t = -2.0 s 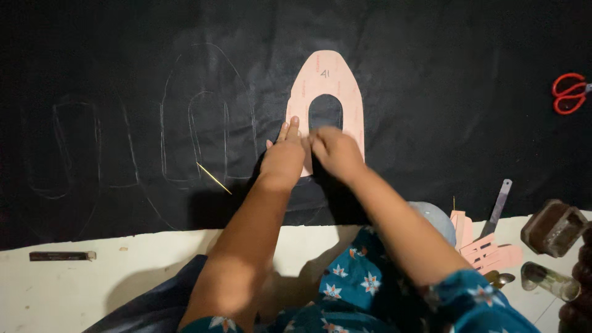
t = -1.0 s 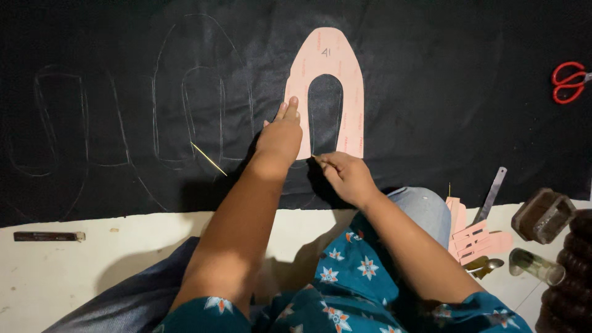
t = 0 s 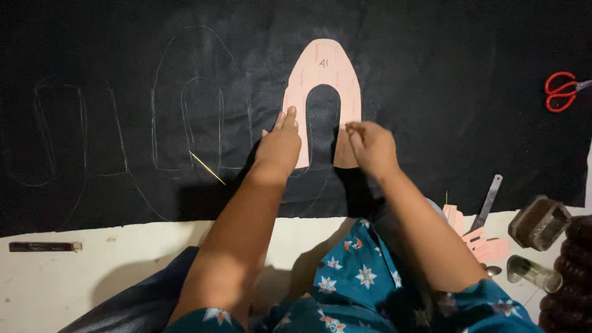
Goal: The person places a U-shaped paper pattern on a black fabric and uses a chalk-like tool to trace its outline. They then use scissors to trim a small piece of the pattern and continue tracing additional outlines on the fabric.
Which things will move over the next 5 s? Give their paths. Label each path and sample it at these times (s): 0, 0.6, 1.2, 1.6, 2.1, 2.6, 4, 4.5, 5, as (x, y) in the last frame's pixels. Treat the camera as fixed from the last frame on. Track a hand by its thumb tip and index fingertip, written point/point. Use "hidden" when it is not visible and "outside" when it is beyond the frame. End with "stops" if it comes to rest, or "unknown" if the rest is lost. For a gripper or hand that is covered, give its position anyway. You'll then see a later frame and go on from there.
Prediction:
thin gold marking pen refill: (349, 126) (339, 167) (314, 156) (314, 167) (295, 171) (291, 170) (295, 171) (314, 166) (314, 165)
left hand: (286, 142)/(295, 126) (285, 140)/(296, 122) (287, 136)/(297, 120) (289, 136)/(297, 120) (289, 128)/(297, 113) (284, 131)/(298, 116) (294, 122)/(297, 100) (284, 131)/(298, 114) (288, 130)/(299, 110)
right hand: (350, 129)/(348, 125) (346, 171)/(343, 166) (324, 165)/(319, 158) (325, 174)/(320, 167) (307, 181)/(299, 173) (303, 180)/(294, 172) (301, 179)/(296, 172) (320, 172)/(319, 166) (320, 170)/(320, 165)

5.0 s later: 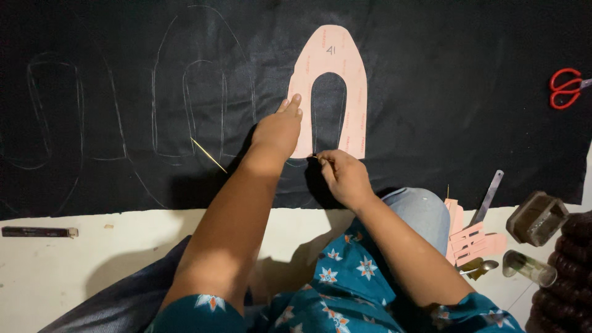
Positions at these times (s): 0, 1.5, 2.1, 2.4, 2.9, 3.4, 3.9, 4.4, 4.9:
pink U-shaped paper pattern: (330, 63) (345, 64) (495, 104) (488, 86) (385, 159) (383, 174) (389, 167) (397, 174) (393, 170)
thin gold marking pen refill: (316, 156) (397, 98) (493, 153) (475, 158) (454, 134) (437, 145) (379, 167) (394, 149) (331, 119)
left hand: (291, 120)/(302, 100) (305, 153)/(299, 126) (306, 130)/(298, 126) (307, 122)/(296, 116) (294, 145)/(275, 120) (299, 143)/(284, 116) (385, 152)/(383, 154) (388, 142)/(384, 141) (330, 123)/(334, 121)
right hand: (322, 162)/(322, 156) (377, 102)/(376, 105) (484, 147)/(476, 142) (467, 150)/(459, 144) (431, 139)/(439, 132) (423, 145)/(432, 130) (382, 174)/(375, 170) (403, 148)/(392, 152) (527, 75)/(560, 63)

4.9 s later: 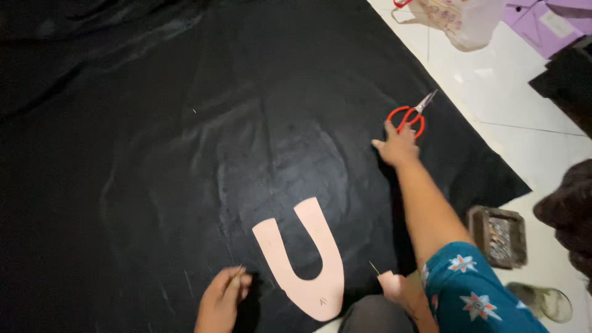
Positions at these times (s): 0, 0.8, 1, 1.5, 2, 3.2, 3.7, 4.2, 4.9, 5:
red-handled scissors: (414, 114) (371, 199) (314, 282) (262, 328) outside outside outside outside outside outside
thin gold marking pen refill: (240, 271) (235, 252) (220, 273) (188, 306) (194, 324) outside outside outside outside outside
left hand: (238, 276)/(245, 269) (225, 263)/(236, 256) (215, 276)/(226, 266) (177, 316)/(190, 296) outside/(198, 318) outside outside outside outside outside
right hand: (369, 139)/(386, 115) (356, 221)/(361, 216) (311, 303)/(311, 268) outside/(266, 308) outside/(270, 327) outside outside outside outside/(276, 331) outside/(271, 332)

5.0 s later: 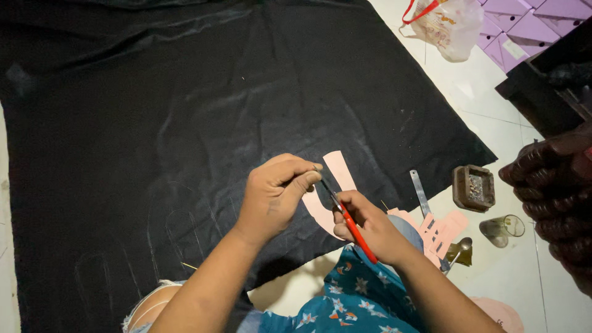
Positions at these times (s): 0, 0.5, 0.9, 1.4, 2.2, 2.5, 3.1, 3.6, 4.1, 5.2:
right hand: (333, 229)/(330, 203) (333, 228)/(333, 202) (337, 231)/(332, 210) (339, 232)/(332, 213) (334, 227)/(332, 216) (330, 229)/(332, 216) (329, 222)/(330, 209) stops

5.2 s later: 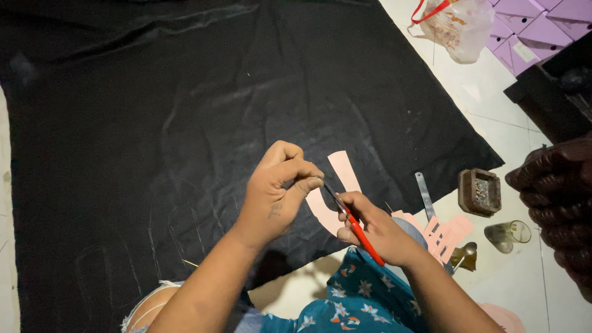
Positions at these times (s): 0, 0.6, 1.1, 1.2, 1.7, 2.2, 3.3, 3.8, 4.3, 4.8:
right hand: (337, 235)/(335, 206) (337, 240)/(335, 216) (332, 238)/(337, 220) (334, 235)/(335, 217) (330, 230)/(337, 204) (331, 233)/(334, 207) (330, 235)/(334, 210) (331, 237)/(336, 213) stops

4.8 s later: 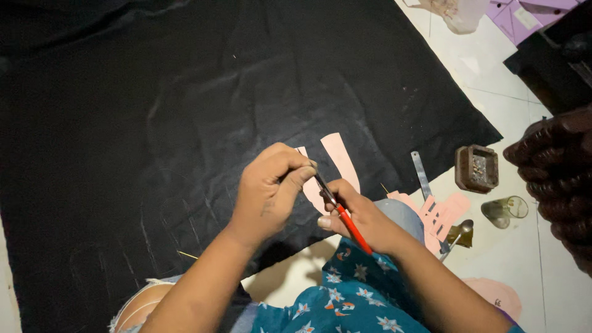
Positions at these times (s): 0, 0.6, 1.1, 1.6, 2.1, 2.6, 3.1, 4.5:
pink U-shaped paper pattern: (321, 203) (321, 203) (321, 203) (321, 203) (321, 203) (321, 203) (335, 202) (335, 216)
red-handled scissors: (339, 208) (337, 209) (403, 167) (432, 208) (429, 179) (433, 183) stops
thin gold marking pen refill: (313, 166) (315, 174) (280, 180) (273, 177) (261, 184) (268, 185) (335, 167) (353, 184)
left hand: (308, 170)/(310, 170) (308, 178)/(311, 176) (280, 174)/(278, 173) (265, 162)/(265, 161) (243, 168)/(238, 169) (257, 167)/(250, 172) (335, 158)/(329, 162) (318, 227)/(292, 197)
right hand: (318, 223)/(327, 202) (314, 224)/(324, 200) (394, 172)/(408, 169) (425, 218)/(438, 207) (424, 190)/(435, 183) (397, 199)/(396, 197) (347, 192)/(345, 166) (349, 191)/(350, 178)

